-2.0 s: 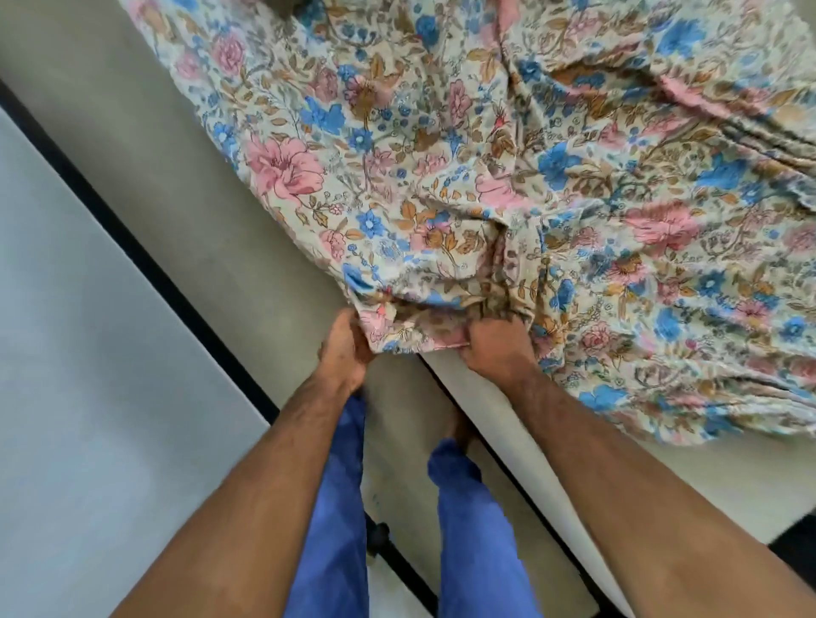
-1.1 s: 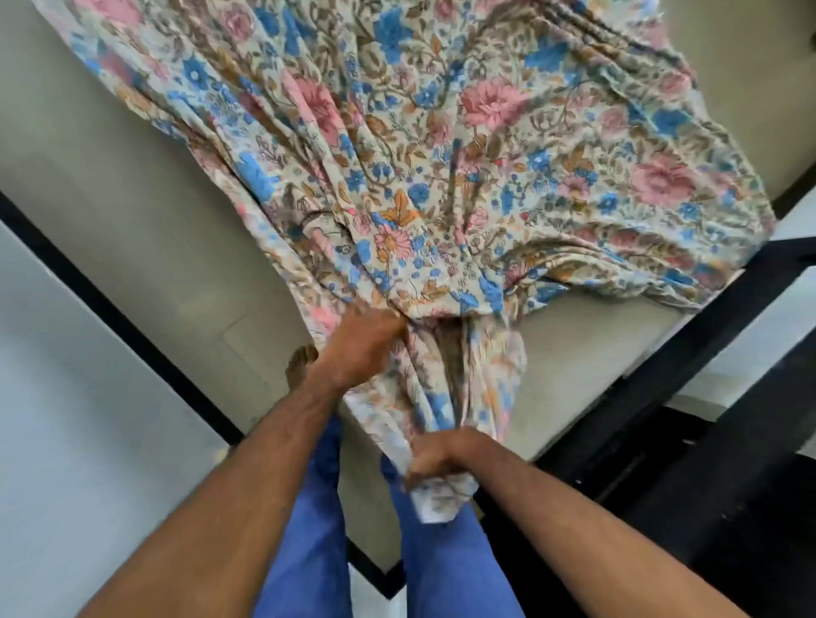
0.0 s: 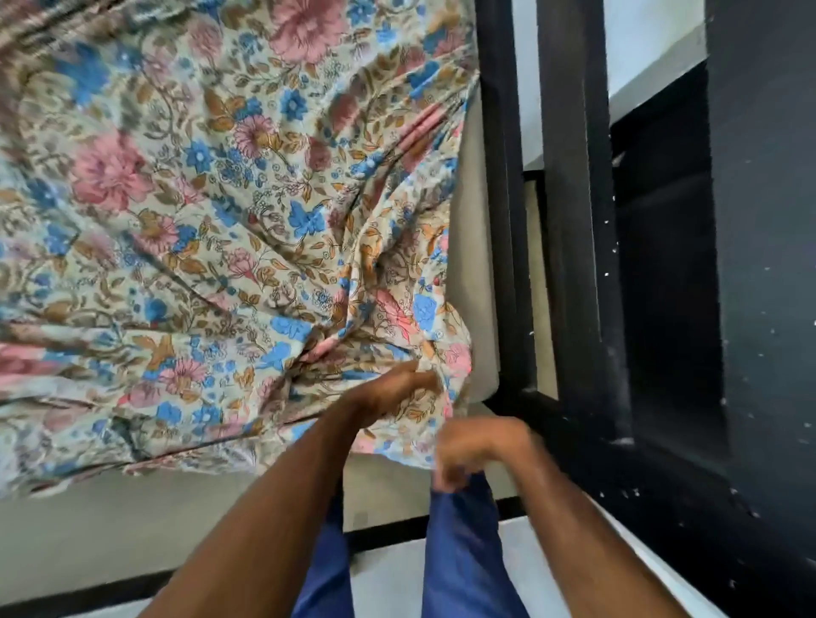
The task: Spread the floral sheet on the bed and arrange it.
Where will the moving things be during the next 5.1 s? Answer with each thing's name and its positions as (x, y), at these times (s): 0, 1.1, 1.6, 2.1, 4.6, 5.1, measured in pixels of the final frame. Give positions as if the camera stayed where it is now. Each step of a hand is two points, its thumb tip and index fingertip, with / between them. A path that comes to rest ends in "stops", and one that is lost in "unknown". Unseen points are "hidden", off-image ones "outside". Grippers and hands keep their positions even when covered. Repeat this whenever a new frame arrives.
floral bed sheet: (217, 229) (358, 311) (372, 344) (358, 345) hidden (315, 352)
left hand: (438, 389)/(435, 385) (497, 432)/(494, 412) (473, 392)/(489, 377) (487, 368)/(487, 342) unknown
right hand: (450, 471)/(458, 475) (540, 562)/(522, 578) (502, 481)/(493, 473) (462, 406)/(465, 401) unknown

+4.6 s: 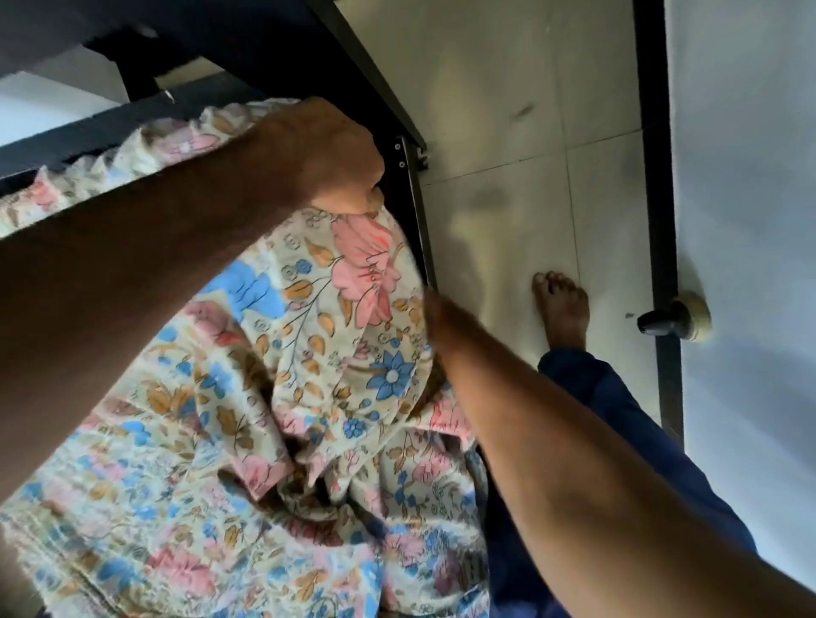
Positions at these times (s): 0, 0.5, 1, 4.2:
floral bed sheet: hidden (245, 448) (269, 507) (237, 366)

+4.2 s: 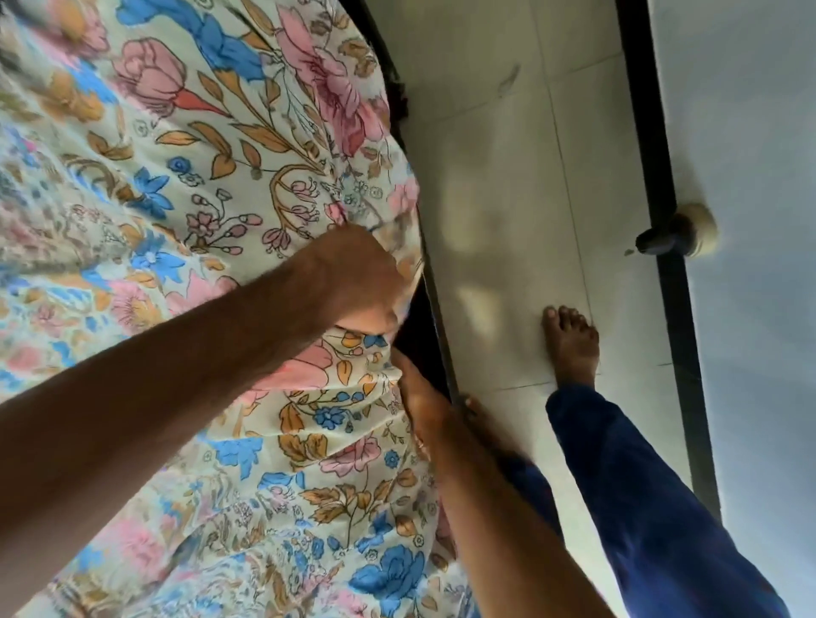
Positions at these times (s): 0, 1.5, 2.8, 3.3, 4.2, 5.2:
floral bed sheet: (204, 293) (314, 551) outside outside outside outside
left hand: (397, 306)/(361, 302) (477, 555)/(489, 507) outside outside outside outside
right hand: (550, 326)/(556, 300) (560, 474)/(564, 479) outside outside outside outside

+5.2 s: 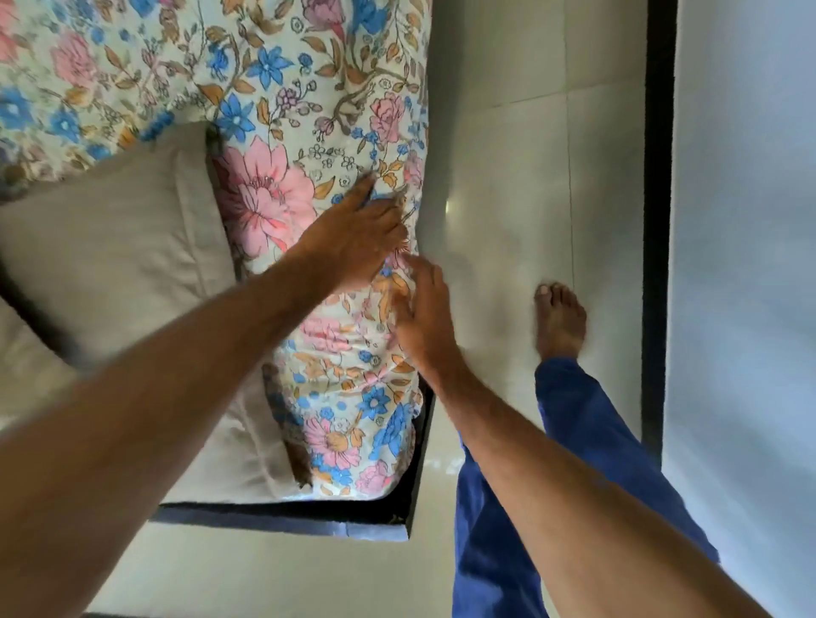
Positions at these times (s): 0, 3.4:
floral bed sheet: (281, 127) (282, 154)
left hand: (380, 253)/(397, 217) (399, 291)/(380, 273)
right hand: (388, 291)/(399, 259) (537, 297)/(548, 277)

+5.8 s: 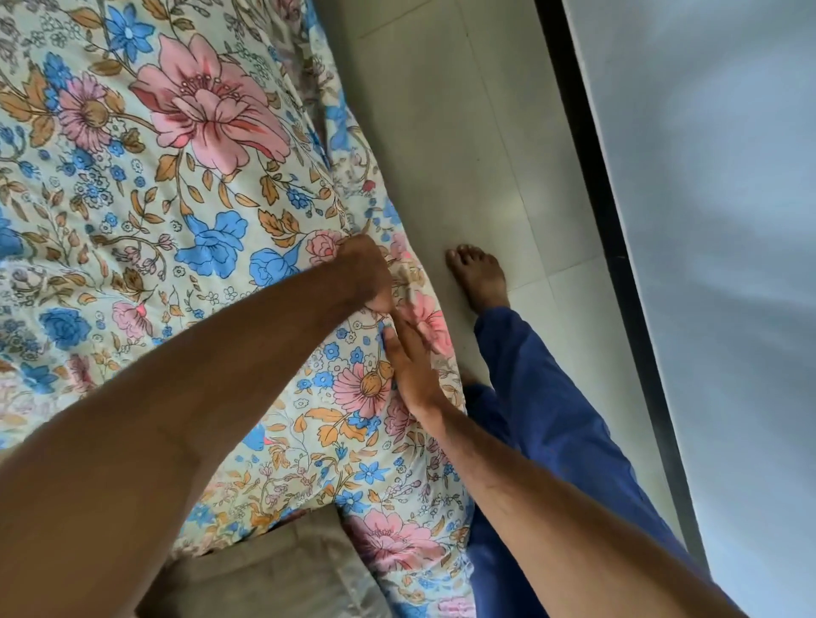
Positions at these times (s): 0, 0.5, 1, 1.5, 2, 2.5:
floral bed sheet: hidden (169, 258) (58, 174) outside outside outside

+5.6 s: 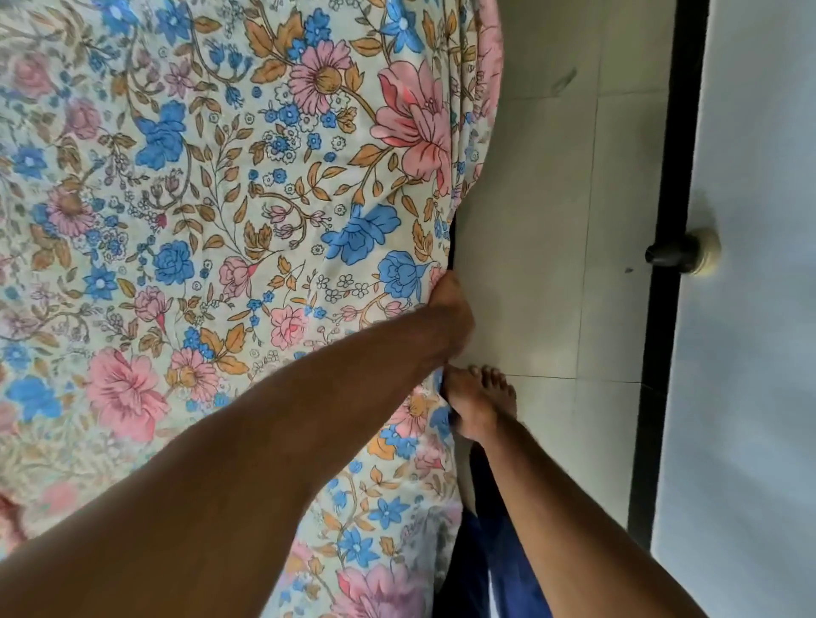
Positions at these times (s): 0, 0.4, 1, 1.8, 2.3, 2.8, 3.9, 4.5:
floral bed sheet: hidden (183, 337) (261, 334) (261, 334) (261, 334) (281, 365) (283, 355) (276, 355)

